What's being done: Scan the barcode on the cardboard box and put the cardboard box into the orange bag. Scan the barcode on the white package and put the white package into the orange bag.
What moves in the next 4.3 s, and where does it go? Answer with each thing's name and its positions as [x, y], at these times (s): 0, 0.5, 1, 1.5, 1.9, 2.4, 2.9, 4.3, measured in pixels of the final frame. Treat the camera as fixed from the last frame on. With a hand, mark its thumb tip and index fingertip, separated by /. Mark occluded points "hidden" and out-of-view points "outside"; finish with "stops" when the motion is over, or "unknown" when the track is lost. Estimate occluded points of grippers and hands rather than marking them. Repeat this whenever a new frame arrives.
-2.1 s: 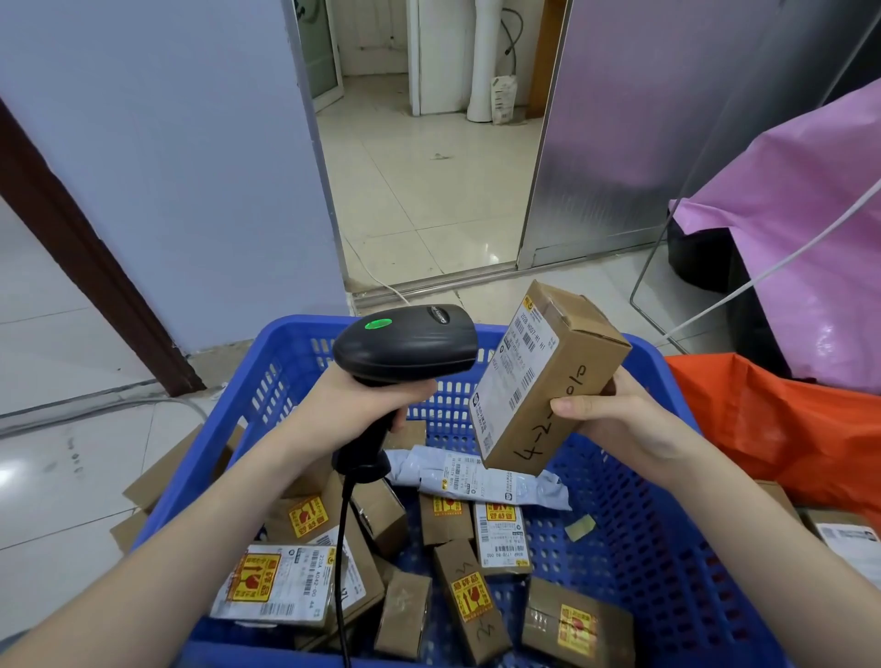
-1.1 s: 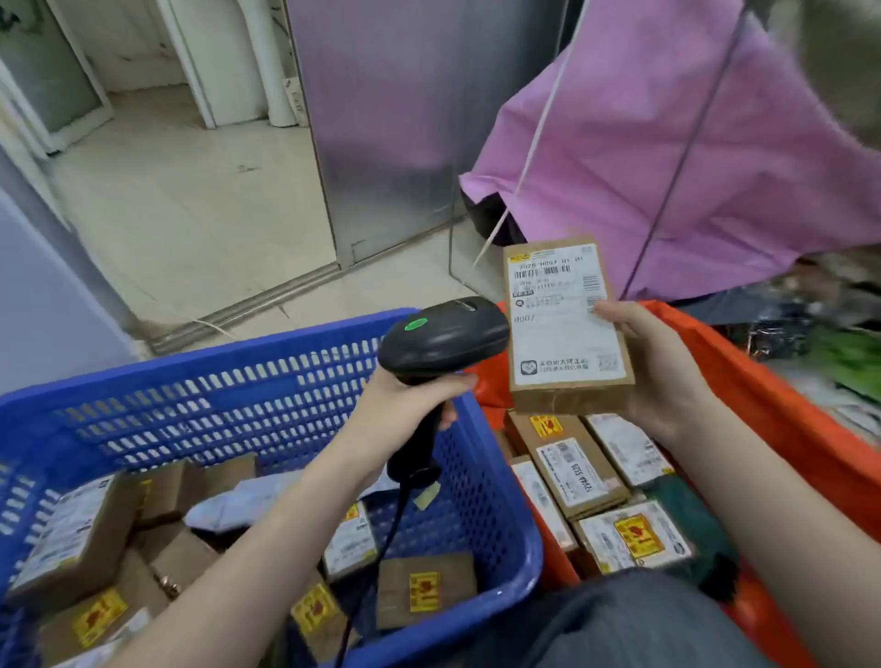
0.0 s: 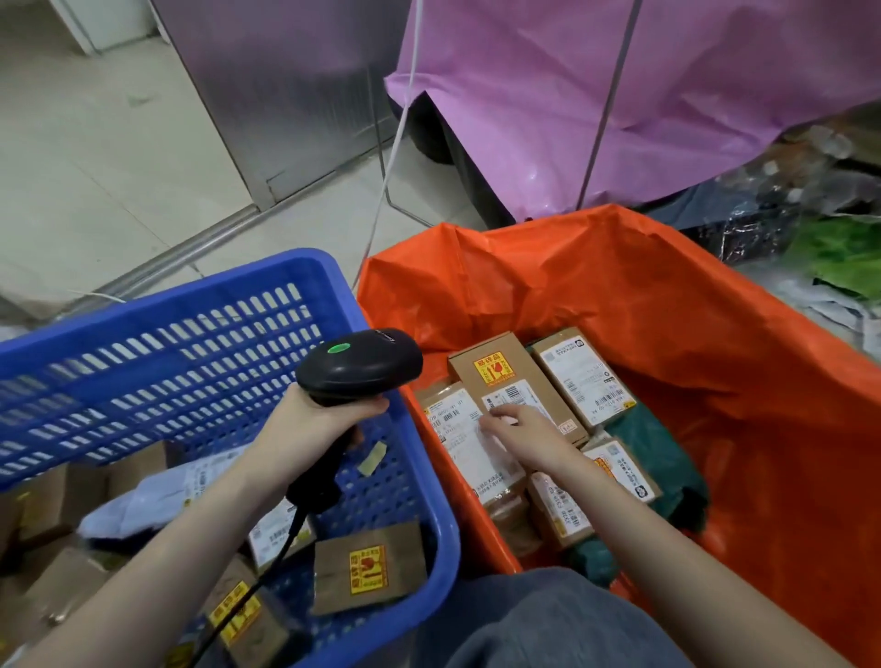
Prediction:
black barcode scanner: [357, 375] [102, 349] outside [48, 487] [112, 495] [107, 488] outside outside
white plastic mailer package: [179, 493] [179, 493] [179, 493] [179, 493] [216, 476] [202, 485] [38, 447] outside
left hand: [387, 400]/[376, 409] [171, 387]/[143, 402] outside [70, 509]/[59, 518] [131, 507]/[135, 515] [128, 502]/[131, 505] outside outside
right hand: [480, 411]/[483, 409] [365, 294]/[376, 259] [53, 374]/[78, 306] [197, 444]/[210, 404] [250, 475]/[248, 428] [238, 483]/[240, 465] [124, 434]/[119, 427] [41, 453]/[62, 422]

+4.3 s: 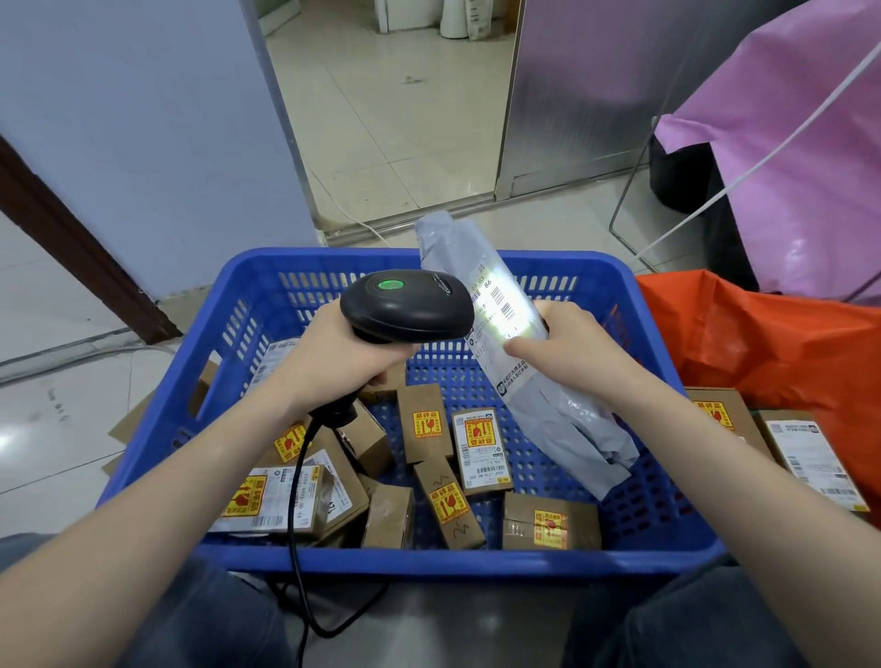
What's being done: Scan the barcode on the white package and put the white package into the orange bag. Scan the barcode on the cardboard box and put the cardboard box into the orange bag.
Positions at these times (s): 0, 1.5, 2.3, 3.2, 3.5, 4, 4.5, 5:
black barcode scanner: [403, 313] [405, 316] [542, 285] [710, 384] [675, 352] [484, 299] [356, 390] [288, 397]
white plastic mailer package: [516, 351] [517, 350] [739, 231] [762, 475] [756, 486] stops
left hand: [420, 339]/[407, 339] [417, 340]/[413, 337] [564, 320]/[553, 326] [730, 408]/[708, 399] [684, 377]/[672, 365] [508, 330]/[495, 313] [368, 423]/[368, 392] [293, 425]/[293, 405]
right hand: [504, 338]/[506, 323] [505, 335]/[500, 323] [712, 263]/[721, 221] [771, 486]/[747, 466] [778, 413]/[789, 382] [622, 290]/[627, 244] [421, 407]/[425, 368] [343, 440]/[356, 393]

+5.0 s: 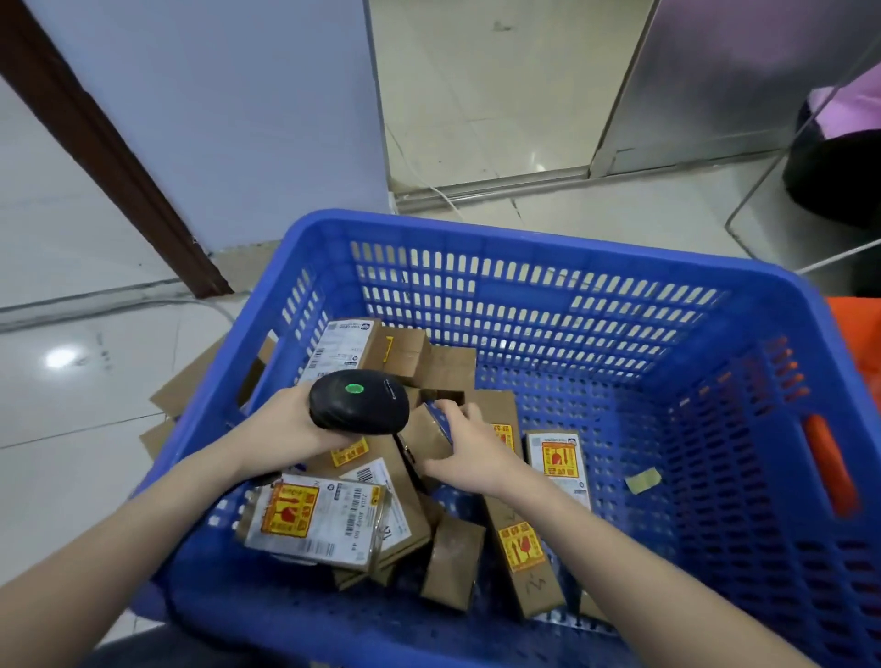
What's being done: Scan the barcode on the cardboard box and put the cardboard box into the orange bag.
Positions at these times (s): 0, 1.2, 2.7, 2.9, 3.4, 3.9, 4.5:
black barcode scanner: [357, 405] [421, 282] [550, 276] [522, 259] [553, 278] stops
cardboard box with fragile sticker on its label: [427, 438] [613, 319] [623, 305] [674, 299] [726, 299] stops
left hand: [360, 442]/[361, 415] [463, 335]/[463, 306] [624, 325]/[589, 285] [579, 285]/[556, 268] [602, 322]/[584, 333] [588, 323]/[579, 332] [585, 323]/[580, 324]
right hand: [413, 462]/[430, 401] [639, 337]/[674, 231] [669, 322]/[651, 302] [680, 322]/[721, 282] [700, 319]/[788, 275] stops

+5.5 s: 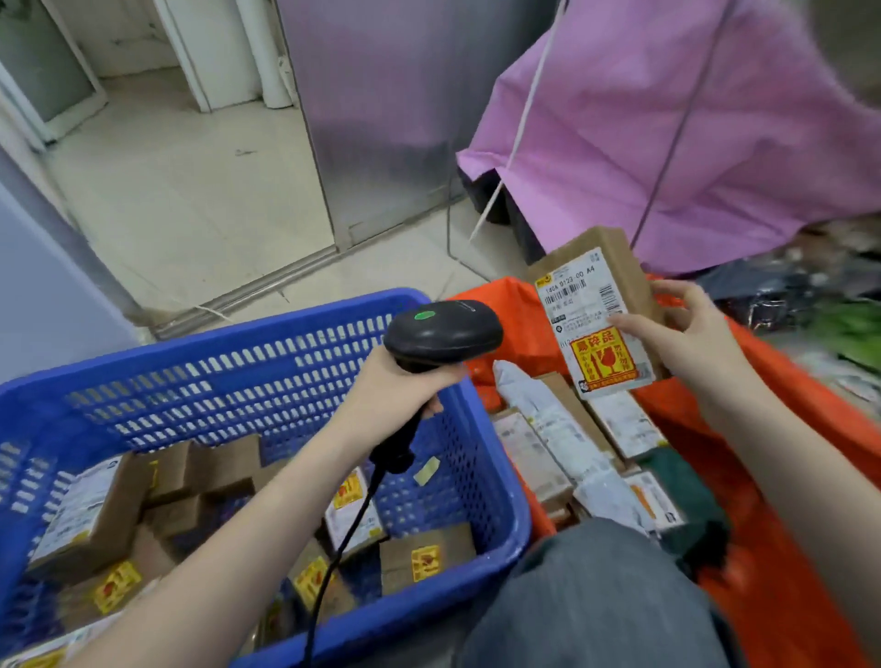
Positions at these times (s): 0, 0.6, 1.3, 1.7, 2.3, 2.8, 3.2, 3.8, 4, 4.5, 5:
black barcode scanner: [439, 342] [573, 388] [518, 338] [255, 324] outside outside outside outside outside [21, 411] [106, 390]
cardboard box with fragile sticker on its label: [599, 317] [653, 459] [624, 447] stops
small taped cardboard box with fragile sticker on its label: outside outside outside outside outside outside outside outside [74, 595] [189, 378] [227, 374]
left hand: [462, 369]/[455, 373] [587, 414]/[583, 408] [538, 369]/[522, 374] [298, 355]/[277, 371] outside outside outside outside outside [78, 428]/[39, 456] [139, 403]/[136, 387]
right hand: [608, 318]/[639, 284] [668, 442]/[670, 444] [651, 368]/[655, 346] [449, 290]/[451, 264] [119, 415]/[137, 375] [14, 565]/[41, 504] outside/[101, 586] outside/[99, 598] [41, 577]/[83, 513] [198, 364]/[224, 350] [230, 334]/[282, 317]

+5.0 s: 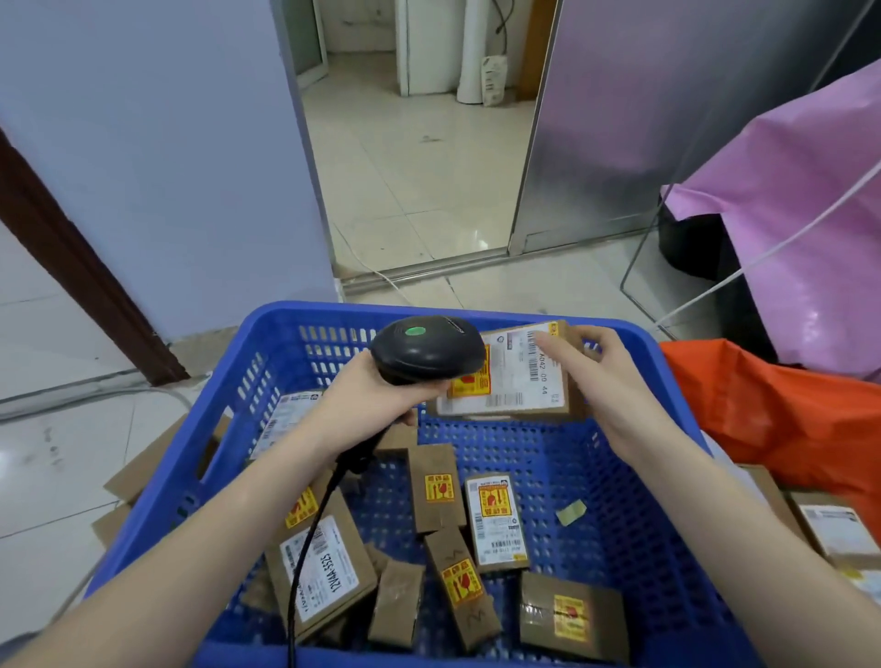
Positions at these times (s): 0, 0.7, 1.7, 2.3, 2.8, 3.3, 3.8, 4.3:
black barcode scanner: [425, 355] [432, 376] [456, 368] [785, 428] [809, 486] [769, 469] [644, 391] [328, 359]
small taped cardboard box with fragile sticker on its label: [509, 372] [512, 406] [576, 368] outside [832, 551] [810, 544] [796, 534] [796, 534]
left hand: [451, 379]/[446, 360] [455, 407]/[451, 382] [485, 396]/[473, 372] [790, 460]/[774, 457] [845, 519]/[796, 496] [797, 501]/[745, 477] [662, 427]/[648, 399] [356, 393]/[349, 366]
right hand: [533, 337]/[559, 329] [529, 327]/[541, 344] [605, 335]/[624, 327] outside outside [868, 578]/[856, 556] [804, 414]/[795, 377] [484, 348]/[503, 298]

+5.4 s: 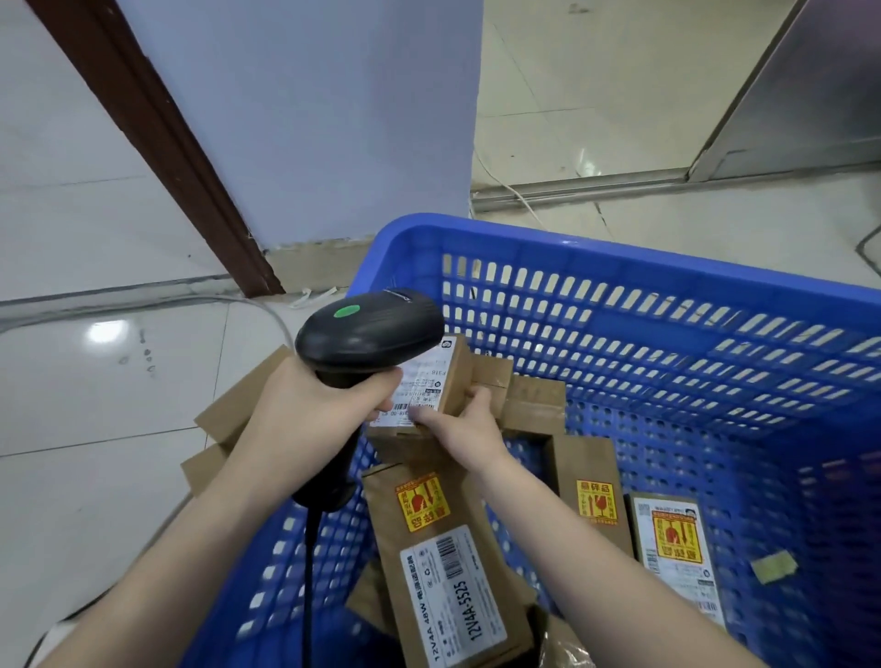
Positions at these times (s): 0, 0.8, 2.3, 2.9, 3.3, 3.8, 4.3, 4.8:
black barcode scanner: [366, 342] outside outside outside outside outside outside outside
long cardboard box with white label and handwriting: [420, 393] outside outside outside outside outside outside outside
left hand: [403, 368]/[397, 363] outside outside outside outside outside outside outside
right hand: [410, 405]/[461, 389] outside outside outside outside outside outside outside

